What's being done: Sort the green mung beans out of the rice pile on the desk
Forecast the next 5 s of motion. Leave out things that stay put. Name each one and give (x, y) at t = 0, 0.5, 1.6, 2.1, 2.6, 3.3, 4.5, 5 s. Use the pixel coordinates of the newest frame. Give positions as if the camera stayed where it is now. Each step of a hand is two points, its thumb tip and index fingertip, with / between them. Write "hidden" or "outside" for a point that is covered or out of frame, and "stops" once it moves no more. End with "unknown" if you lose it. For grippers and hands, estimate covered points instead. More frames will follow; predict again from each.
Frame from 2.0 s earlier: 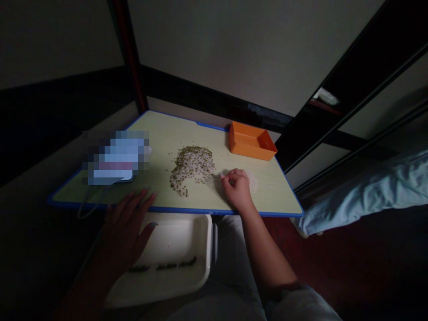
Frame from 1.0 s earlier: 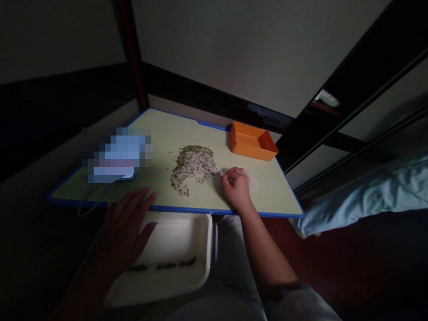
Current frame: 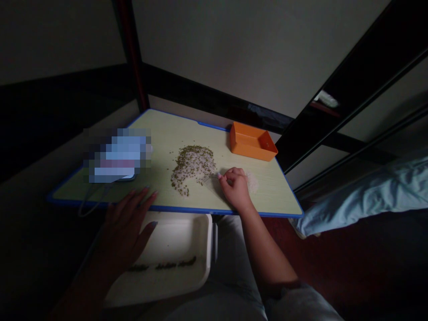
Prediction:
clear plastic scraper: (215, 182) (216, 183) (210, 183) (206, 183) (198, 178) (199, 186) (194, 197) (201, 185)
right hand: (220, 176)/(221, 186) (219, 178)/(223, 188) (217, 178)/(221, 188) (212, 176)/(216, 181) (202, 171)/(208, 175) (202, 179)/(207, 181) (199, 190)/(204, 195) (207, 180)/(211, 189)

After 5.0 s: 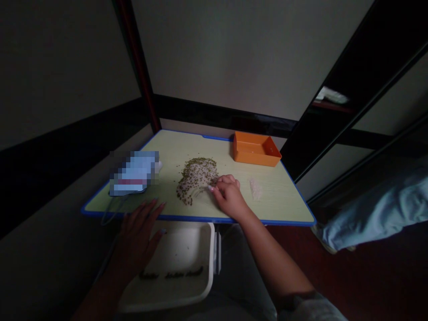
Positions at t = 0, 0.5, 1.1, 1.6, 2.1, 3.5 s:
clear plastic scraper: (204, 194) (204, 203) (202, 204) (213, 199) stops
right hand: (210, 189)/(214, 198) (210, 197)/(218, 208) (208, 198)/(214, 209) (221, 194)/(223, 205) (220, 190)/(222, 204) (222, 192)/(222, 200)

